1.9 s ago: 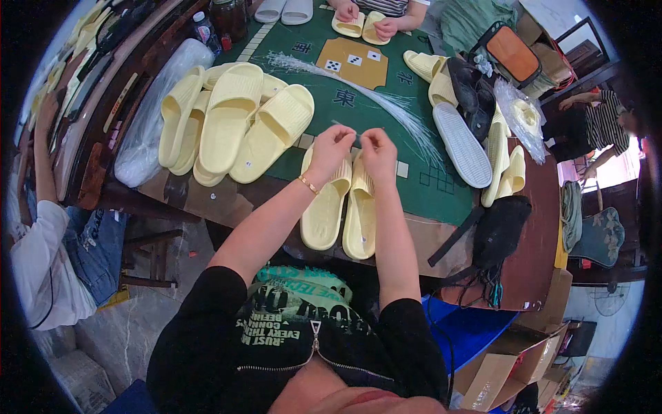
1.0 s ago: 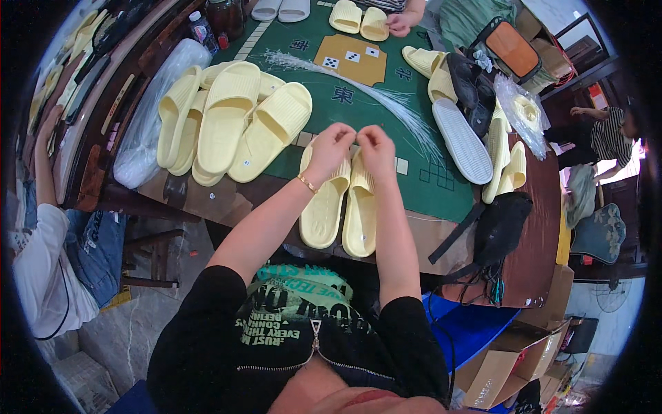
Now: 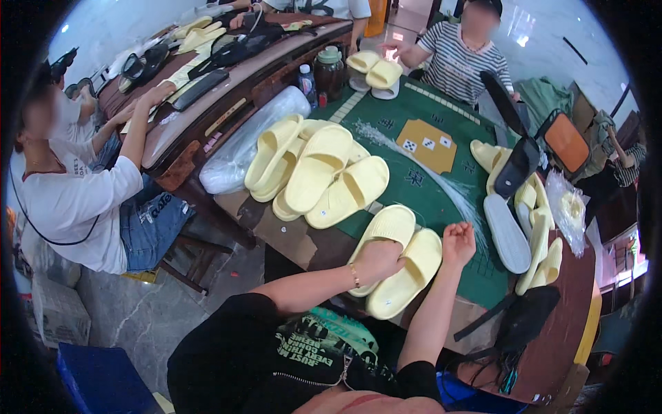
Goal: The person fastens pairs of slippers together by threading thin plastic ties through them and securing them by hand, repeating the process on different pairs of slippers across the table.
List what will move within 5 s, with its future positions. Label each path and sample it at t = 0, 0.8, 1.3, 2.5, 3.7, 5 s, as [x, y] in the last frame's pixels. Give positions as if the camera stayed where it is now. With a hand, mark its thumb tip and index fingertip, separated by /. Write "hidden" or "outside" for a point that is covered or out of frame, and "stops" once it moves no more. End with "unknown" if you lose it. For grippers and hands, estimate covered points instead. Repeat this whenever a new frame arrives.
yellow slipper: [380, 244] [314, 184] [320, 170] stops
yellow slipper: [405, 274] [358, 190] [354, 195] stops
grey slipper: [507, 233] [507, 233] [510, 232] [477, 225] [443, 302] [420, 271]
grey slipper: hidden hidden [528, 216] [467, 281] [401, 243] [402, 239]
left hand: [404, 260]/[391, 257] [372, 188]/[372, 175] [385, 229]/[387, 226] [377, 196]/[386, 183] [373, 228]/[378, 209] [391, 245]/[395, 242]
right hand: [473, 227]/[470, 223] [465, 228]/[463, 224] [510, 246]/[516, 246] [542, 223]/[531, 219] [477, 260]/[470, 255] [433, 231]/[432, 227]

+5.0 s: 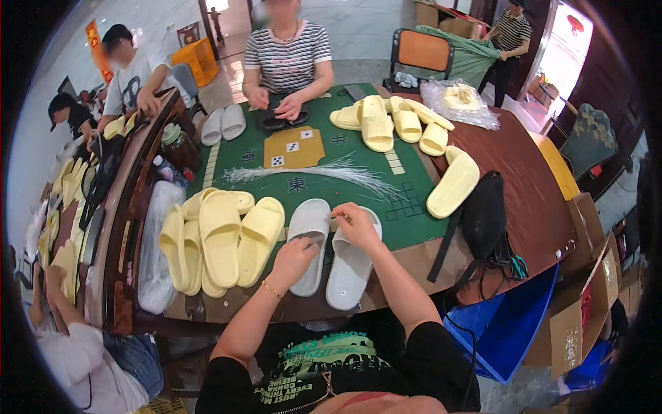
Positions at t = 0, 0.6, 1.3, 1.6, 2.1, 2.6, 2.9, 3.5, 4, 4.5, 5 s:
thin plastic tie: [327, 226] [320, 206] [323, 212] [319, 214] [321, 213] [325, 211] [325, 212] [322, 213] [329, 212] [324, 212] [320, 214]
left hand: [313, 255]/[315, 250] [315, 209]/[315, 209] [316, 217]/[318, 219] [315, 220]/[316, 221] [316, 220]/[316, 222] [316, 219]/[316, 222] [316, 219]/[316, 221] [315, 220]/[315, 223] [320, 219]/[320, 223] stops
right hand: [339, 218]/[335, 216] [326, 211]/[323, 206] [330, 208]/[330, 209] [328, 211]/[329, 210] [326, 212]/[326, 211] [333, 204]/[333, 203] [334, 205]/[334, 204] [327, 212]/[329, 213] [338, 206]/[339, 205] [328, 213]/[329, 212] [328, 215]/[328, 213]

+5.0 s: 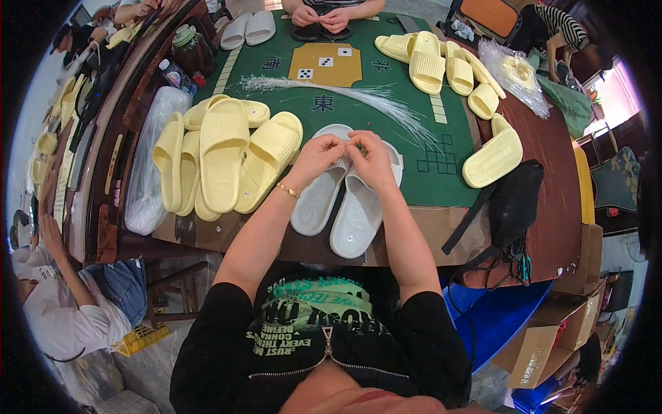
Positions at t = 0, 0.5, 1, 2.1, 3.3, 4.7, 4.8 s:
grey slipper: [361, 205] [361, 205] [361, 205] [188, 179] [195, 175] stops
grey slipper: [321, 185] [321, 185] [320, 171] [158, 161] stops
yellow slipper: [492, 158] [492, 158] [492, 158] [492, 158] [505, 135] [317, 150] [317, 149]
yellow slipper: [500, 123] [500, 123] [500, 123] [500, 123] [531, 138] [361, 170] [361, 170]
left hand: [344, 149]/[344, 151] [343, 149]/[343, 150] [343, 192]/[330, 177] [235, 147]/[229, 134] [327, 178]/[328, 175] [329, 176]/[302, 153] [327, 177]/[302, 153]
right hand: [354, 146]/[354, 144] [366, 137]/[366, 137] [402, 127]/[398, 124] [412, 131]/[408, 133] [513, 149]/[525, 146] [377, 173]/[391, 156] [377, 172]/[391, 155]

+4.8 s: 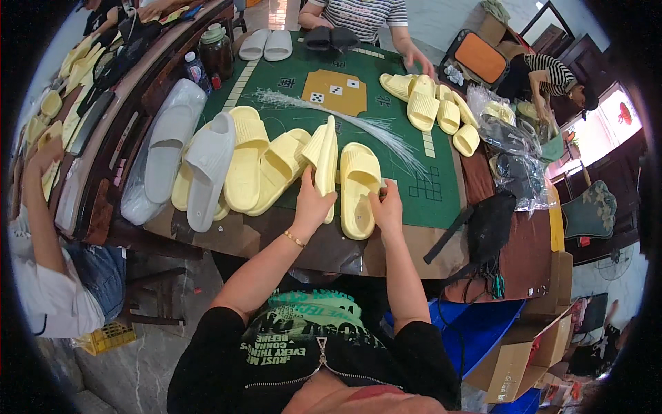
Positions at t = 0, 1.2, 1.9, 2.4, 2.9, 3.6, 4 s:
yellow slipper: [324, 166] [326, 206] [325, 212] stops
yellow slipper: [359, 189] [368, 199] [363, 214] stops
thin plastic tie: hidden hidden [358, 161] [354, 145] [356, 162] [362, 165] [360, 165]
left hand: [332, 191]/[309, 167] [321, 187]/[315, 167] [347, 169]/[345, 167] [347, 151]/[345, 150] [353, 166]/[351, 163] [349, 168]/[348, 165] [356, 169]/[354, 167]
right hand: [372, 192]/[385, 179] [389, 195]/[391, 184] [364, 167]/[364, 161] [368, 165]/[371, 156] [360, 164]/[360, 162] [372, 162]/[372, 162] [367, 167]/[366, 164]

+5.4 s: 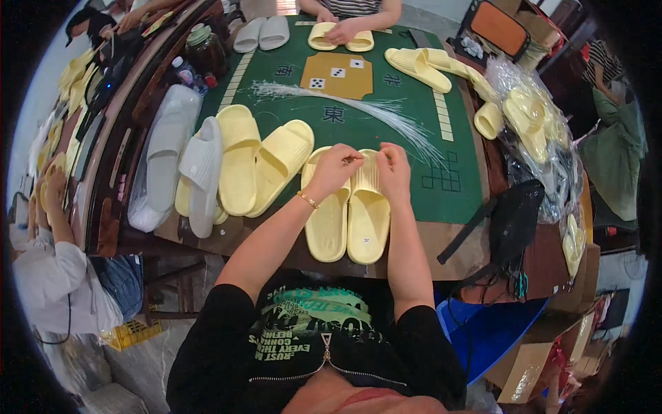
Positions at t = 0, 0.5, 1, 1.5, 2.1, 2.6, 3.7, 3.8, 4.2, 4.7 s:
yellow slipper: [326, 209] [326, 209] [326, 209] [326, 209] [326, 209] [326, 209] [326, 209] [324, 201] [321, 195] [177, 105]
yellow slipper: [368, 209] [368, 209] [368, 209] [368, 209] [368, 209] [368, 209] [368, 209] [368, 209] [364, 215] [210, 140]
thin plastic tie: [371, 154] [375, 153] [377, 155] [380, 151] [377, 149] [385, 152] hidden hidden hidden hidden
left hand: [360, 162]/[359, 158] [359, 160]/[360, 157] [368, 162]/[367, 158] [370, 160]/[367, 159] [367, 158]/[365, 156] [372, 160]/[371, 159] [357, 198]/[337, 204] [355, 206]/[333, 207] [351, 201]/[337, 201] [181, 126]/[171, 128]
right hand: [381, 154]/[382, 153] [385, 152]/[386, 150] [388, 157]/[386, 154] [387, 155]/[387, 152] [383, 151]/[384, 152] [398, 152]/[399, 147] [416, 155]/[426, 159] [409, 155]/[416, 158] [413, 161]/[417, 162] [414, 158]/[415, 159]

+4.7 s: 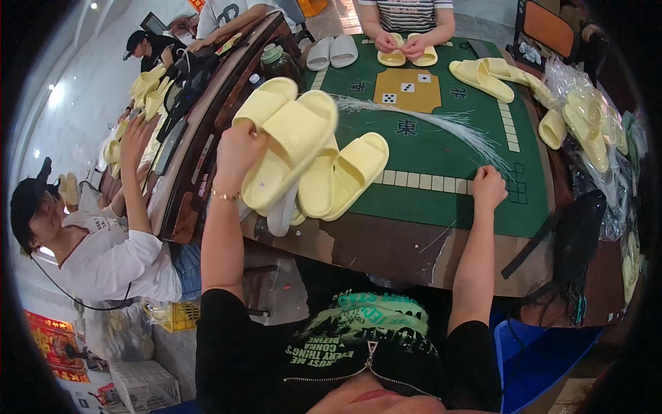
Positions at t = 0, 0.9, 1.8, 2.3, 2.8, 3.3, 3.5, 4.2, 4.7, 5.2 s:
yellow slipper: [259, 116] [258, 141] hidden hidden hidden hidden hidden hidden hidden hidden
yellow slipper: [291, 148] [275, 150] hidden hidden hidden hidden hidden hidden hidden hidden
yellow slipper: [552, 128] [552, 128] [552, 128] [546, 132] [540, 149] [530, 131] [483, 147] [434, 189] [446, 191] [452, 214]
yellow slipper: [539, 91] [539, 91] [539, 91] [539, 91] [539, 91] [555, 105] [543, 112] [407, 211] [405, 207] [413, 202]
thin plastic tie: [460, 215] [443, 231] [515, 185] [509, 197] [512, 192] [525, 167] [535, 144] [427, 208] [466, 194] [483, 209]
left hand: [263, 134]/[254, 135] [405, 193]/[406, 189] [404, 191]/[405, 189] [404, 189]/[405, 187] [406, 189]/[406, 187] [409, 186]/[408, 185] [403, 178]/[404, 171] [381, 175]/[398, 171] [400, 188]/[391, 165] [411, 204]/[404, 174]
right hand: [482, 170]/[483, 172] [475, 197]/[478, 197] [526, 149]/[542, 137] [525, 148]/[536, 139] [537, 150]/[554, 142] [573, 100]/[578, 89] [574, 107]/[565, 86] [437, 209]/[432, 197] [461, 195]/[470, 190] [489, 203]/[493, 203]

